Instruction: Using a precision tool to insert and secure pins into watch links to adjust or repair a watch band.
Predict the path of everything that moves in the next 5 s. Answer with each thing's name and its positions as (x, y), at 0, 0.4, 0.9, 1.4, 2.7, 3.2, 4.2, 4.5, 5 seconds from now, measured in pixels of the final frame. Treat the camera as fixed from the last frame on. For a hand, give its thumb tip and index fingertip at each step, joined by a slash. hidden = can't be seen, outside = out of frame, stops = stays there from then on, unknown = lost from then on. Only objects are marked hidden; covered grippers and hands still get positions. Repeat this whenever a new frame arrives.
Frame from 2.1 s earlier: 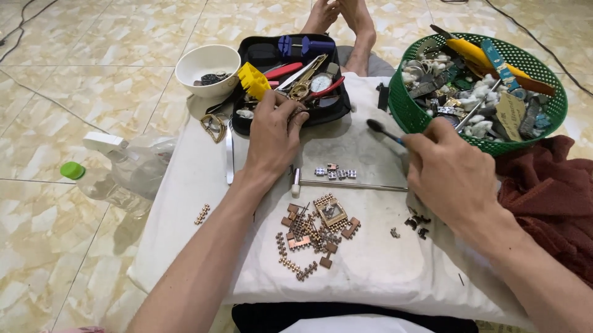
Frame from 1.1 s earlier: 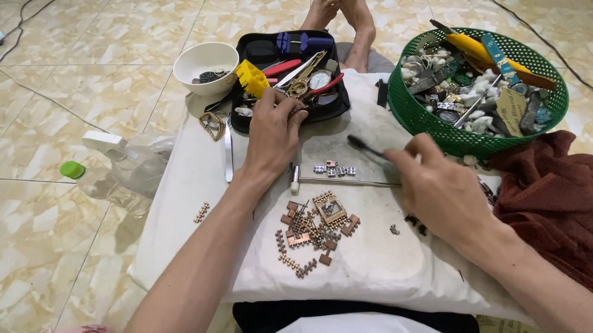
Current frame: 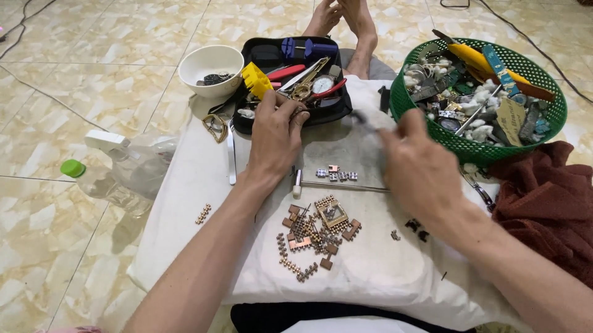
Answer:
blue toothbrush with black bristles: (378, 134) (388, 124) (381, 136) (381, 126) (403, 148) (393, 129) (411, 147) stops
silver metal watch band: (298, 112) (299, 111) (299, 110) (299, 111) (298, 112) (301, 120) (315, 130) (322, 141) (319, 141)
left hand: (306, 112)/(304, 112) (306, 112)/(304, 112) (305, 111)/(304, 112) (305, 111)/(304, 112) (302, 115)/(302, 109) (311, 120)/(310, 121) (332, 140)/(327, 131) (327, 144)/(331, 137) (328, 143)/(329, 141)
right hand: (389, 144)/(380, 138) (404, 135)/(394, 130) (397, 146)/(385, 142) (395, 137)/(388, 137) (413, 158)/(408, 149) (407, 140)/(401, 134) (349, 184)/(343, 173) (345, 174)/(341, 167) (328, 177)/(324, 168)

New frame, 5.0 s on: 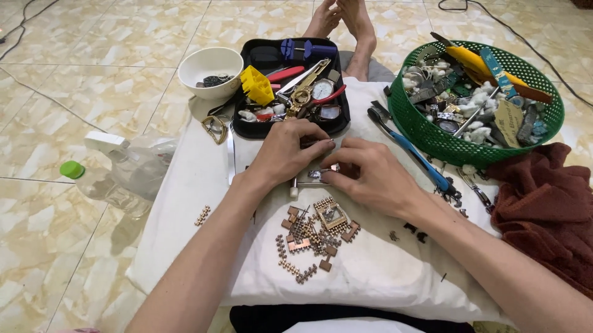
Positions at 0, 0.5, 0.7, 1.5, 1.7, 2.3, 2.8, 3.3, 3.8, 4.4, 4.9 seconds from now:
silver watch link: (315, 175) (315, 175) (313, 175) (329, 164) (328, 165) (329, 170) (338, 157) (345, 140) (341, 143) (341, 145) (340, 149)
right hand: (328, 177)/(324, 169) (318, 179)/(315, 174) (320, 180)/(317, 175) (338, 166)/(330, 159) (336, 168)/(333, 162) (344, 169)/(329, 163) (350, 161)/(337, 153) (351, 148)/(343, 135) (352, 147)/(343, 138) (350, 147)/(350, 136) (348, 150)/(350, 138)

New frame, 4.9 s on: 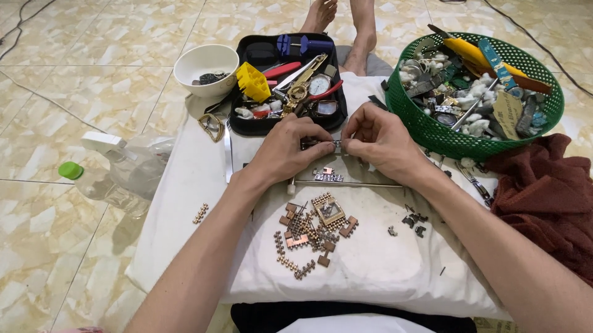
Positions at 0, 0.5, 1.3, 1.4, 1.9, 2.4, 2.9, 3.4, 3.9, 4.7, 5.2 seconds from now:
silver metal watch band: (326, 143) (328, 143) (328, 145) (328, 143) (321, 133) (311, 123) (313, 128) (313, 130) (324, 139) (326, 142) (323, 144)
left hand: (332, 144)/(333, 142) (330, 145)/(332, 141) (328, 149)/(329, 142) (328, 149)/(329, 142) (318, 140)/(320, 135) (311, 131)/(312, 126) (309, 136)/(310, 130) (311, 137)/(311, 131) (322, 143)/(323, 139) (327, 147)/(329, 141) (322, 152)/(323, 139)
right hand: (347, 147)/(348, 134) (343, 146)/(345, 134) (343, 149)/(342, 139) (343, 149)/(342, 138) (328, 170)/(327, 161) (312, 166)/(308, 161) (294, 170)/(287, 167) (300, 165)/(302, 167) (349, 132)/(339, 125) (343, 135)/(333, 128) (339, 138)/(331, 122)

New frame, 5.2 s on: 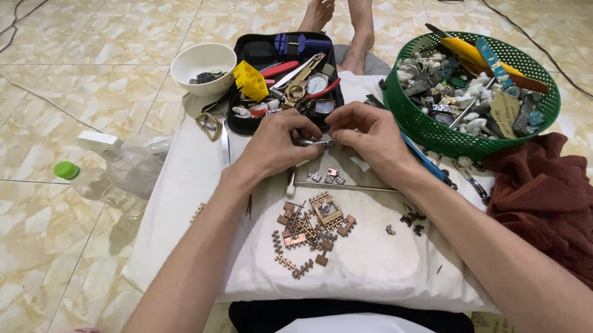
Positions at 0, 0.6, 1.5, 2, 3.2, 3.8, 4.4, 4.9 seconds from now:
right hand: (335, 137)/(328, 121) (334, 137)/(329, 122) (332, 141)/(326, 129) (333, 133)/(334, 119) (335, 137)/(325, 127) (343, 132)/(333, 127) (342, 138)/(331, 131) (339, 140)/(329, 134)

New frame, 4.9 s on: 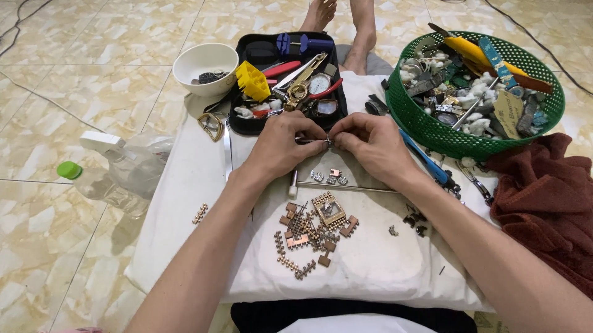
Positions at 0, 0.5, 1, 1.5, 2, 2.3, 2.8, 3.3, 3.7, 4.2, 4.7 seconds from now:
right hand: (341, 141)/(331, 135) (339, 136)/(330, 127) (336, 140)/(330, 125) (335, 140)/(330, 125) (338, 143)/(329, 128) (339, 148)/(331, 133) (340, 148)/(332, 131) (334, 137)/(334, 127) (333, 135)/(333, 127) (380, 139)/(381, 136) (402, 150)/(417, 154)

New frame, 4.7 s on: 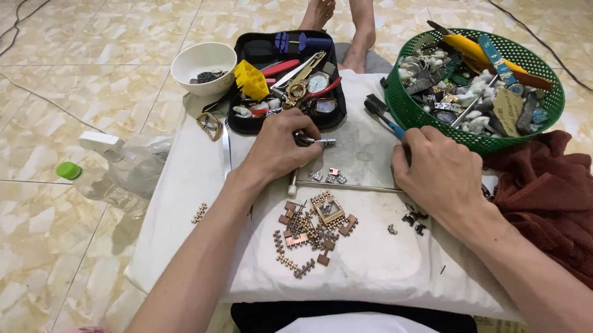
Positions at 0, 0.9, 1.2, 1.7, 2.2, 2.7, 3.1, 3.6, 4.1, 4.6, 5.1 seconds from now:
blue toothbrush with black bristles: (400, 134) (392, 123) stops
small watchmaker's hammer: (337, 186) (337, 186) (337, 186) (337, 186) (337, 183) (363, 139) (364, 135) (362, 139) (367, 131) (365, 138) (367, 130)
right hand: (402, 146)/(417, 151) (355, 173)/(354, 168) (353, 174)/(357, 168) (374, 158)/(371, 156) (350, 185)/(351, 179) (380, 147)/(375, 146) (384, 144)/(378, 140) (380, 147)/(377, 143) (386, 138)/(380, 137) (384, 147)/(380, 147) (386, 137)/(386, 143)

